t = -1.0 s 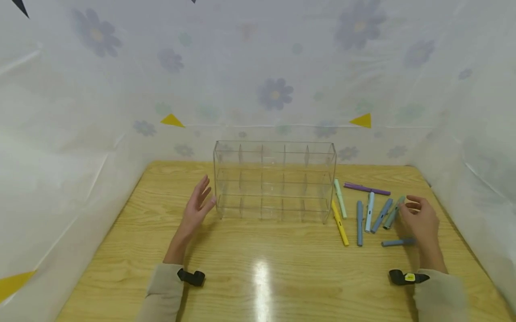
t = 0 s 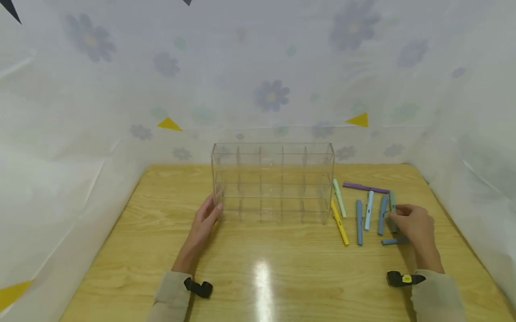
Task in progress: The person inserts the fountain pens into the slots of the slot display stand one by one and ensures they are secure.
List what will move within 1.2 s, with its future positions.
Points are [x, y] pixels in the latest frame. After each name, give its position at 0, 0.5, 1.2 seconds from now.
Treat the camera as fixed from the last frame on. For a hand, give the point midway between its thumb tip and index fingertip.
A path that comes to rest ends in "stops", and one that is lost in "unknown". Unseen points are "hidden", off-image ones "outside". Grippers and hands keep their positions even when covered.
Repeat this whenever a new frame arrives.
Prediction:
sage green fountain pen: [393, 210] [400, 200] [385, 191]
right hand: [397, 211] [404, 201] [394, 191]

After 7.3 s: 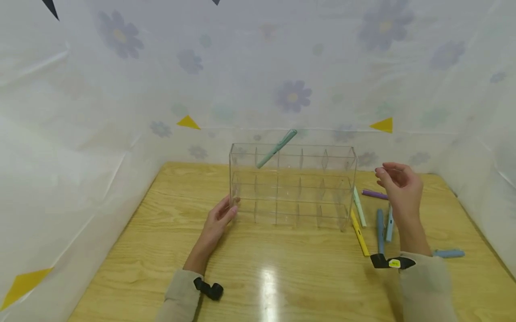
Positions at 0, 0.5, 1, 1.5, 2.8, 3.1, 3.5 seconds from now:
purple fountain pen: [381, 196] [381, 196] [389, 198] [389, 198] [386, 188] [387, 182] [360, 157]
right hand: [382, 168] [378, 180] [373, 192] [373, 191] [393, 165] [403, 159] [386, 141]

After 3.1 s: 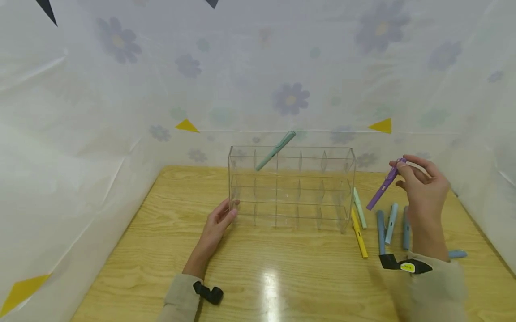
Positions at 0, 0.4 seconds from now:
purple fountain pen: [386, 184] [358, 159]
right hand: [402, 160] [385, 142]

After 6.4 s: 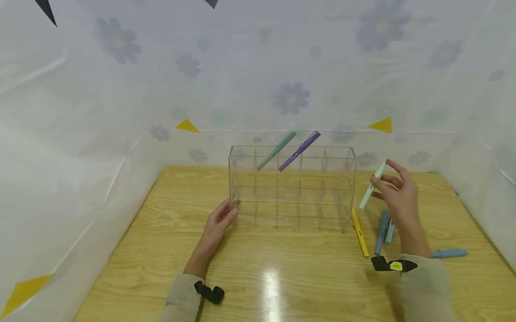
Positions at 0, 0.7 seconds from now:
pale mint fountain pen: [373, 184] [371, 151]
right hand: [382, 170] [391, 137]

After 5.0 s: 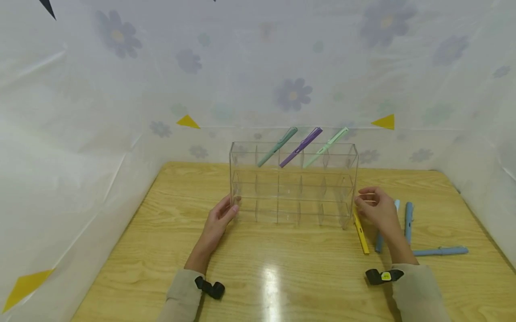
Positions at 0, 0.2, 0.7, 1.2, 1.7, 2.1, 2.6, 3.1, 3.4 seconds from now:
yellow fountain pen: [361, 232] [361, 232] [361, 231] [363, 234] [371, 220] [371, 208] [354, 198] [330, 180] [317, 169]
right hand: [360, 195] [358, 199] [355, 208] [355, 210] [368, 195] [375, 185] [363, 176] [348, 163] [338, 156]

